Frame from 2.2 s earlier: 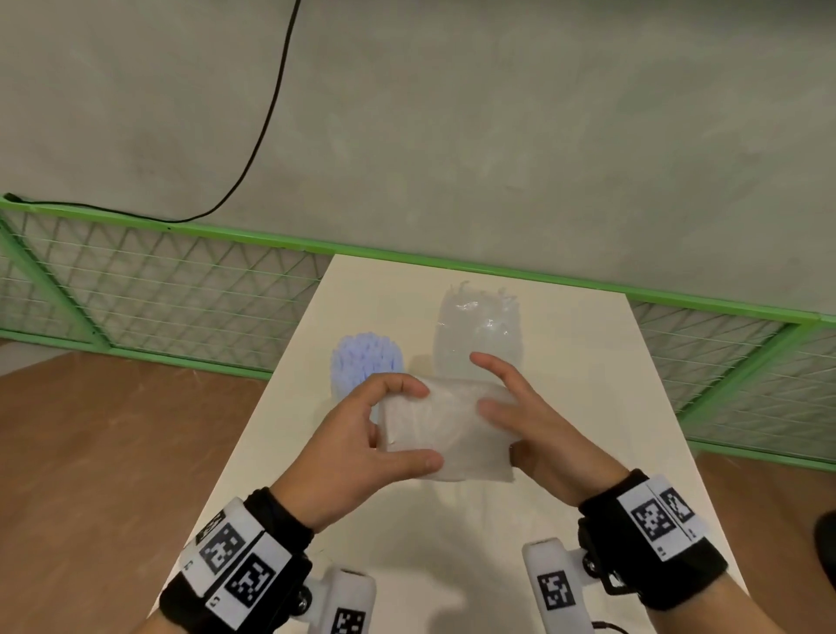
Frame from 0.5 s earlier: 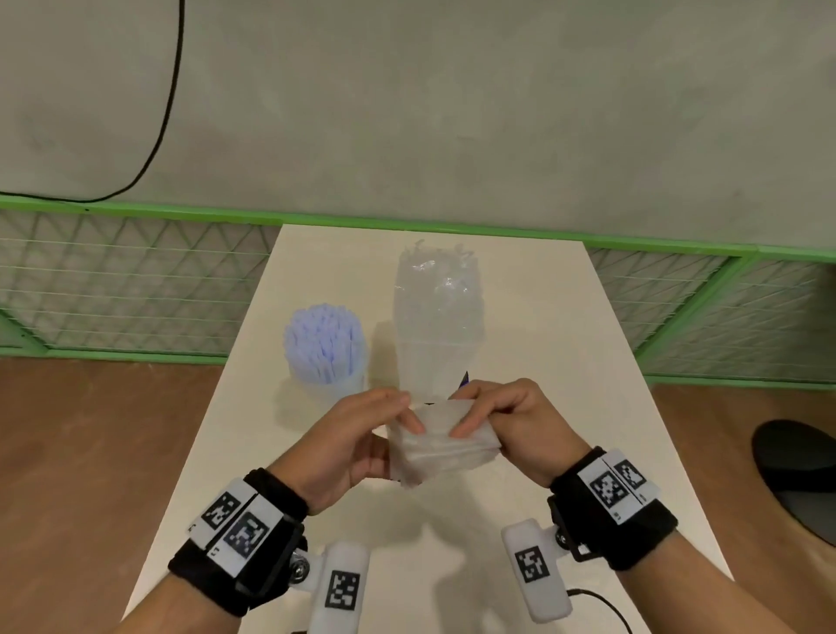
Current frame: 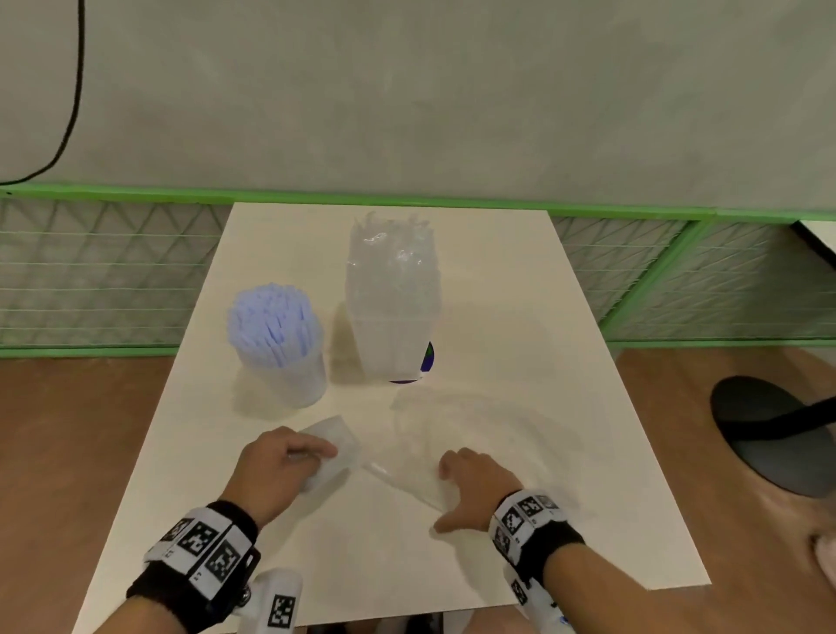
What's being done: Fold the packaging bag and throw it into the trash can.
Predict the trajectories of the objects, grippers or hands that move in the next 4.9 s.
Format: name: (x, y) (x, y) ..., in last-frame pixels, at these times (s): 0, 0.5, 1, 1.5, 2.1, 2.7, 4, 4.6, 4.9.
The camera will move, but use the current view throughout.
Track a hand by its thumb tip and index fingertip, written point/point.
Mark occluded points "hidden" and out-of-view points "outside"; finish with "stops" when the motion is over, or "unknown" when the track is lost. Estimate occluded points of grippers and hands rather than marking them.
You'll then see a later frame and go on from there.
small folded translucent plastic bag: (329, 447) (291, 416) (284, 401) (286, 395) (287, 387) (306, 395) (276, 391) (368, 403) (401, 393)
large clear plastic packaging bag: (477, 442) (405, 441) (381, 445) (363, 404) (405, 349) (410, 362) (442, 380) (444, 340) (453, 318)
left hand: (315, 460)/(337, 457) (324, 425)/(313, 414) (307, 369)/(323, 369) (281, 334)/(305, 331) (287, 383)/(323, 367) (328, 364)/(342, 368) (282, 345)/(317, 354) (384, 383)/(389, 364) (416, 372)/(430, 357)
right hand: (436, 526)/(443, 480) (451, 427)/(444, 413) (441, 373)/(429, 359) (456, 259)/(451, 262) (464, 357)/(459, 346) (467, 349)/(459, 337) (541, 285)/(490, 297) (547, 325)/(575, 326) (555, 307)/(548, 299)

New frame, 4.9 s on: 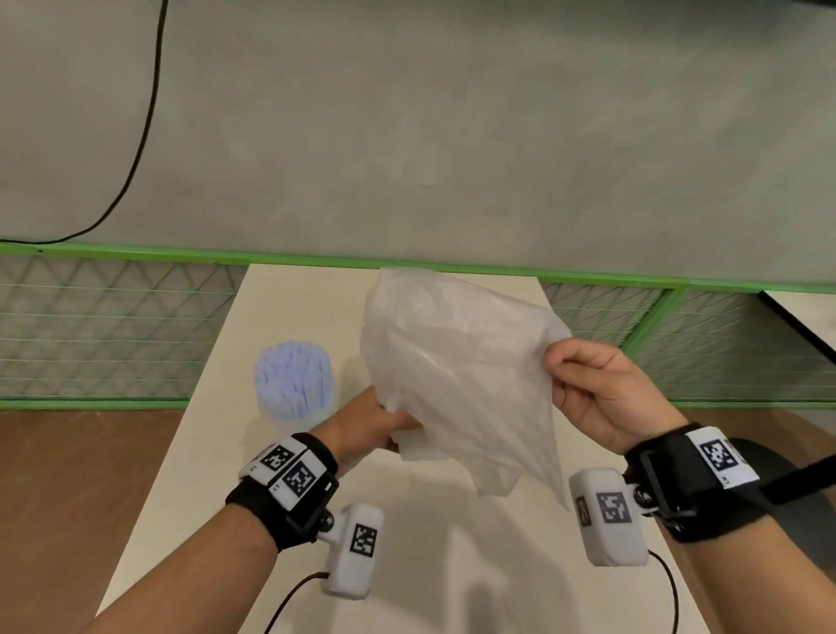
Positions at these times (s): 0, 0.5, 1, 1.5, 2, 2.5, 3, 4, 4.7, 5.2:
large clear plastic packaging bag: (465, 376) (450, 362) (411, 361) (398, 371) (392, 356) (389, 371) (414, 411) (417, 378) (406, 395) (388, 421)
left hand: (433, 424)/(442, 411) (377, 416)/(371, 395) (340, 329)/(360, 384) (364, 387)/(361, 325) (384, 413)/(369, 334) (413, 386)/(415, 337) (399, 413)/(432, 380) (370, 375)/(395, 386) (370, 385)/(379, 363) (358, 364)/(388, 391)
right hand: (553, 368)/(546, 361) (515, 365)/(511, 331) (435, 386)/(457, 315) (441, 357)/(445, 322) (431, 378)/(431, 302) (411, 383)/(405, 334) (428, 365)/(431, 350) (429, 368)/(417, 344) (432, 367)/(420, 356) (399, 403)/(385, 398)

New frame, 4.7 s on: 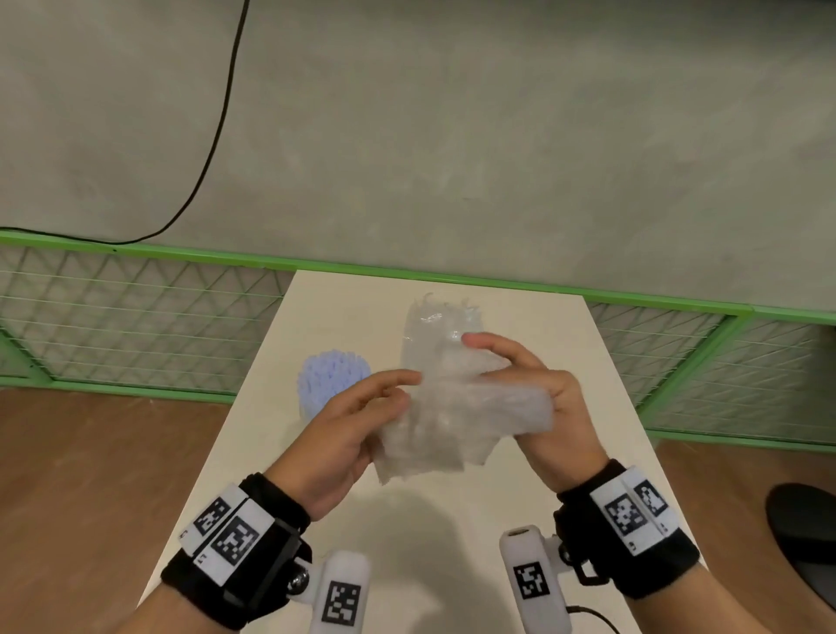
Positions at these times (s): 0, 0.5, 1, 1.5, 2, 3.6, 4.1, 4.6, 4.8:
large clear plastic packaging bag: (455, 424) (435, 448) (420, 440) (391, 433) (335, 448) outside outside hidden hidden
left hand: (414, 406)/(424, 383) (404, 384)/(430, 411) (413, 439)/(411, 429) (403, 438)/(409, 402) (364, 418)/(361, 365) unknown
right hand: (479, 392)/(467, 380) (443, 427)/(429, 421) (439, 385)/(427, 369) (430, 357)/(413, 376) (370, 369)/(386, 359) outside (758, 613)/(737, 603) (564, 416)/(559, 404) (469, 392)/(474, 371)

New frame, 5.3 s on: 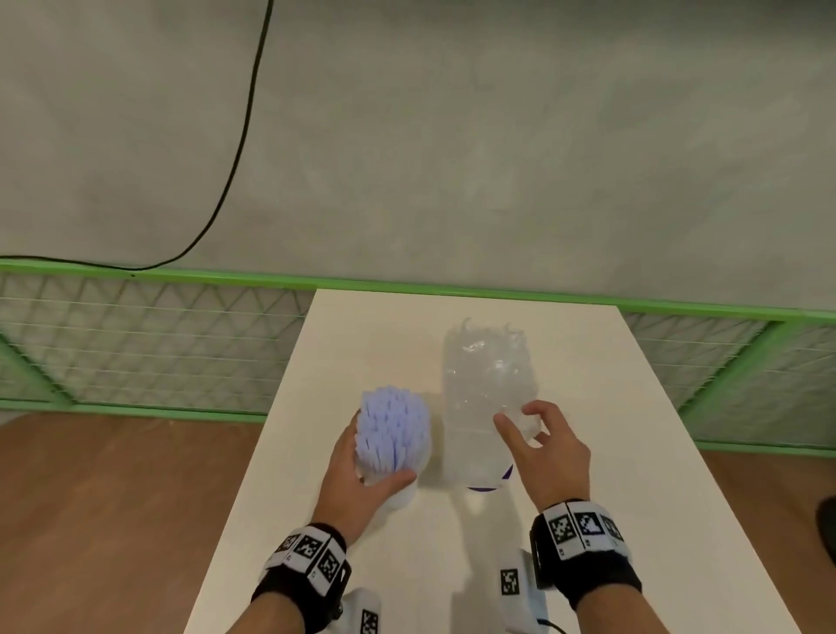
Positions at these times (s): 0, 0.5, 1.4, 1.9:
cup of blue-white straws: (393, 442) (430, 462) (432, 327) (434, 286)
tall clear container of wrapped straws: (487, 405) (592, 461) (527, 316) (504, 275)
left hand: (417, 473)/(373, 415) (458, 495)/(403, 442) (453, 334)/(411, 311) (449, 288)/(414, 269)
right hand: (498, 417)/(518, 417) (603, 491)/(643, 477) (524, 319)/(561, 292) (503, 273)/(537, 253)

